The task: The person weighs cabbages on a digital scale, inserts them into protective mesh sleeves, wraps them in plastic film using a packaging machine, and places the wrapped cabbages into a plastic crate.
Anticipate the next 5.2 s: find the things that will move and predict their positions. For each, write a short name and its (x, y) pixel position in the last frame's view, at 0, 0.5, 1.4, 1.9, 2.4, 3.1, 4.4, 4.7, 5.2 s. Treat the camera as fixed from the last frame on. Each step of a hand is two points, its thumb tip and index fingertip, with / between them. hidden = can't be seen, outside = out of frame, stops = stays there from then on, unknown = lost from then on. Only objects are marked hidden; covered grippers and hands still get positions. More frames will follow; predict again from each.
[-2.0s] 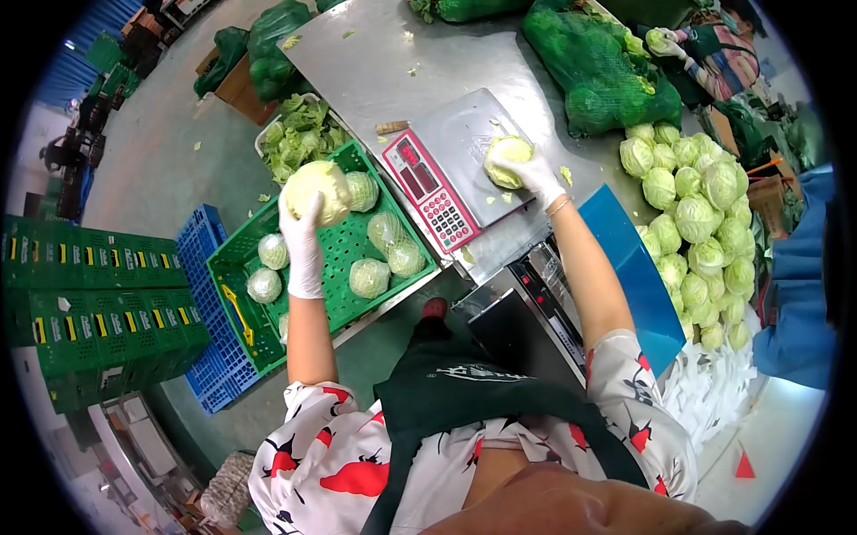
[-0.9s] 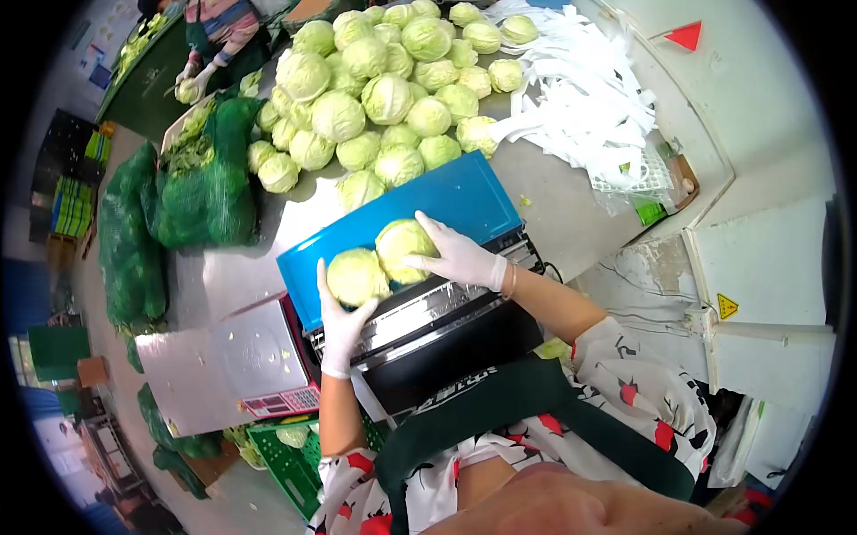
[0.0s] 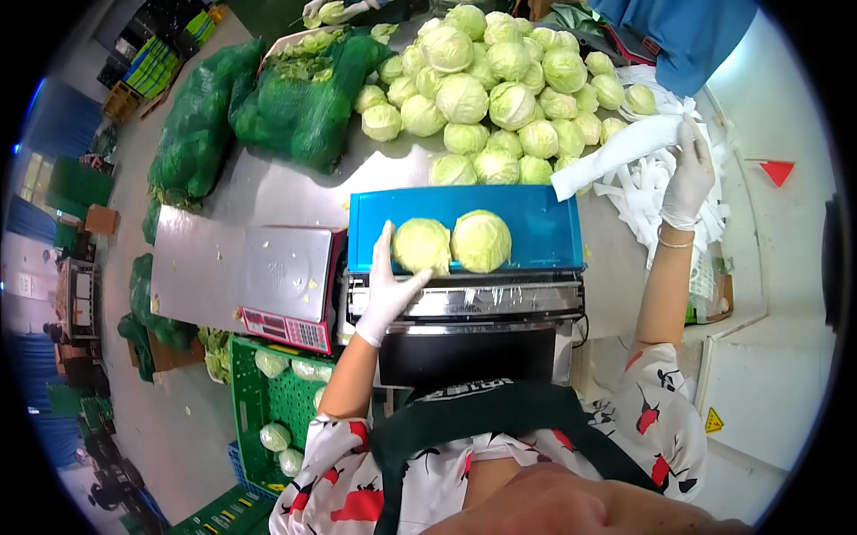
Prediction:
pale green cabbage: (420, 247) (402, 267) (418, 248) (410, 256) (410, 256) (410, 256) (437, 234) (434, 244) (434, 244)
white foam mesh sleeve: (619, 151) (528, 349) (523, 434) (496, 399) (426, 367) (448, 280) (466, 231) (463, 238) (463, 238)
clear plastic film: hidden hidden hidden hidden hidden hidden (464, 299) (464, 299) (465, 340)
left hand: (428, 271)/(387, 224) (447, 322)/(435, 274) (433, 271)/(396, 226) (456, 354)/(464, 325) (386, 312)/(399, 318) (383, 268)/(365, 249) (445, 244)/(415, 210) (381, 280)/(349, 251) (372, 347)/(381, 344)
right hand: (677, 133)/(682, 115) (458, 309)/(460, 297) (430, 429)/(426, 421) (452, 328)/(462, 310) (465, 382)/(451, 381) (515, 250)/(521, 256) (496, 233)/(508, 211) (550, 262)/(575, 243) (572, 346)/(566, 336)

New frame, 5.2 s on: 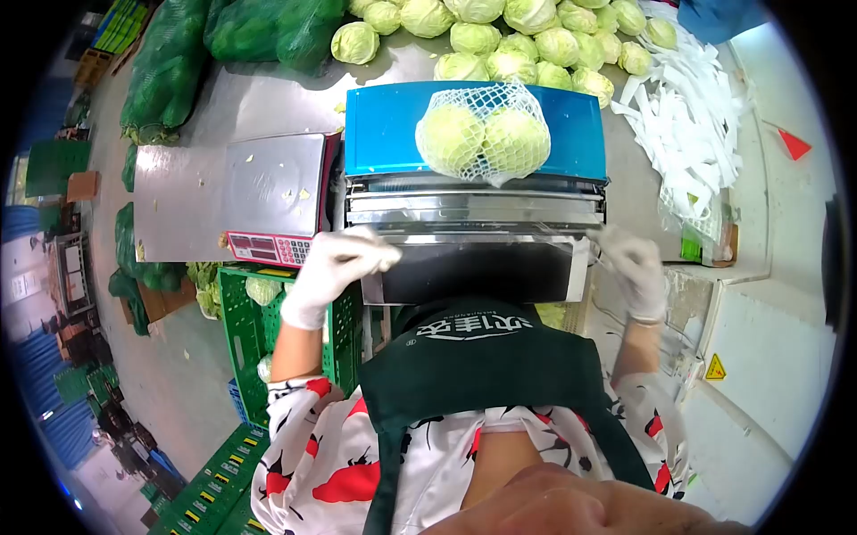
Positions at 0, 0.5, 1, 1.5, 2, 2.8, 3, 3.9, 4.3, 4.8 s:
pale green cabbage: (450, 136) (445, 115) (446, 288) (445, 279) (466, 300) (311, 297) (261, 322) hidden hidden hidden
pale green cabbage: (516, 142) (511, 118) (513, 292) (504, 277) (509, 305) (360, 311) (302, 328) hidden hidden hidden
white foam mesh sleeve: (483, 132) (478, 119) (479, 291) (475, 277) (489, 303) (338, 301) (282, 324) hidden hidden hidden
pale green cabbage: (355, 43) (355, 43) (355, 43) (355, 43) (355, 43) (355, 43) (355, 43) (355, 43) (360, 39) (261, 142)
clear plastic film: (493, 247) (479, 141) (481, 271) (475, 277) (490, 303) (338, 300) (283, 324) hidden hidden hidden
left hand: (381, 257)/(393, 253) (450, 149)/(430, 89) (438, 285)/(445, 284) (412, 304)/(415, 278) (446, 316)/(455, 315) (265, 346)/(285, 292) (255, 347)/(268, 317) (335, 81)/(302, 57) (365, 55)/(353, 17) (278, 148)/(240, 117)
right hand: (610, 263)/(603, 251) (513, 155)/(526, 96) (526, 279)/(514, 285) (542, 301)/(538, 292) (541, 303)/(532, 306) (377, 268)/(356, 283) (328, 339)/(314, 302) (418, 83)/(436, 70) (419, 82)/(434, 75) (510, 57)/(509, 52)

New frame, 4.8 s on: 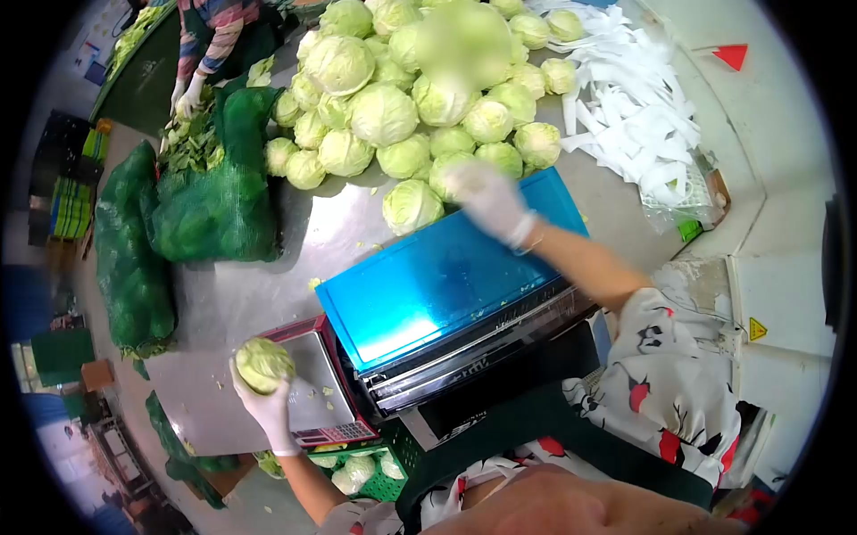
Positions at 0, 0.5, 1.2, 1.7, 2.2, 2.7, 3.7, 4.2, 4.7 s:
pale green cabbage: (264, 365) (291, 378) (289, 400) (289, 400) (289, 400) (289, 400) (296, 415) (285, 421) (296, 404)
white foam mesh sleeve: hidden hidden (462, 418) (420, 454) (366, 440) (298, 360) (297, 409) (286, 396) (296, 391)
left hand: (285, 374)/(233, 359) (311, 385)/(260, 376) (401, 440)/(392, 410) (431, 474)/(439, 464) (357, 484)/(351, 468) (283, 392)/(294, 379) (268, 416)/(260, 397) (338, 453)/(308, 457) (297, 406)/(283, 405)
right hand: (454, 188)/(450, 180) (567, 145)/(566, 145) (378, 453)/(363, 439) (389, 471)/(379, 469) (333, 404)/(349, 398) (268, 337)/(291, 330) (286, 419)/(273, 390) (258, 377)/(257, 337) (268, 401)/(271, 387)

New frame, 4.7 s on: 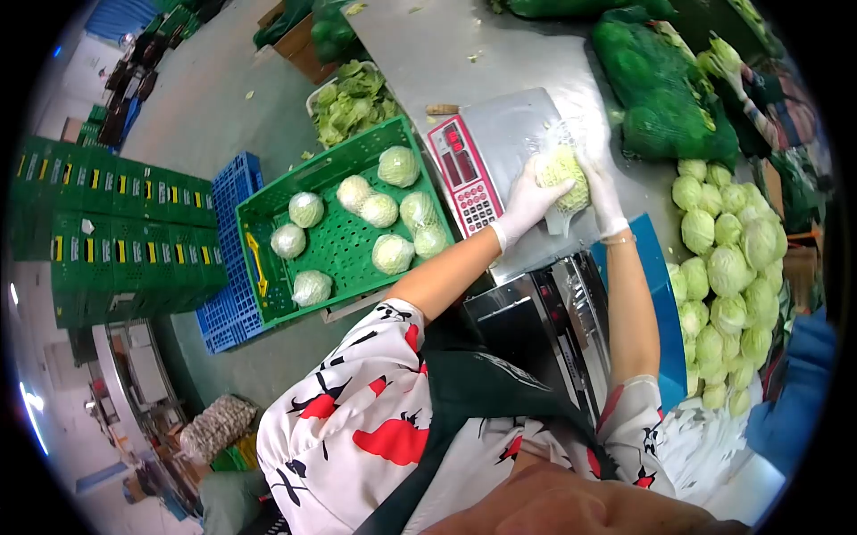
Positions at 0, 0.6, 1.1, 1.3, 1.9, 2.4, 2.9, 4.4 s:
pale green cabbage: (562, 179) (653, 361) (650, 356) (650, 356) (650, 356) (644, 363) (529, 397) (440, 329)
white foam mesh sleeve: (561, 177) (650, 353) (647, 344) (647, 344) (647, 344) (636, 349) (525, 389) (442, 328)
clear plastic film: hidden hidden (598, 351) (600, 355) (676, 413) (639, 376) (533, 400) (439, 330)
left hand: (570, 185)/(548, 158) (664, 357)/(665, 313) (566, 291)/(583, 248) (574, 304)/(598, 269) (658, 374)/(688, 307) (655, 372)/(656, 345) (548, 380)/(528, 389) (432, 286)/(459, 304)
right hand: (582, 155)/(575, 154) (686, 378)/(670, 367) (615, 407)/(627, 410) (614, 409)/(623, 407) (652, 487)/(673, 470) (668, 387)/(671, 363) (565, 408)/(548, 392) (506, 347)/(514, 333)

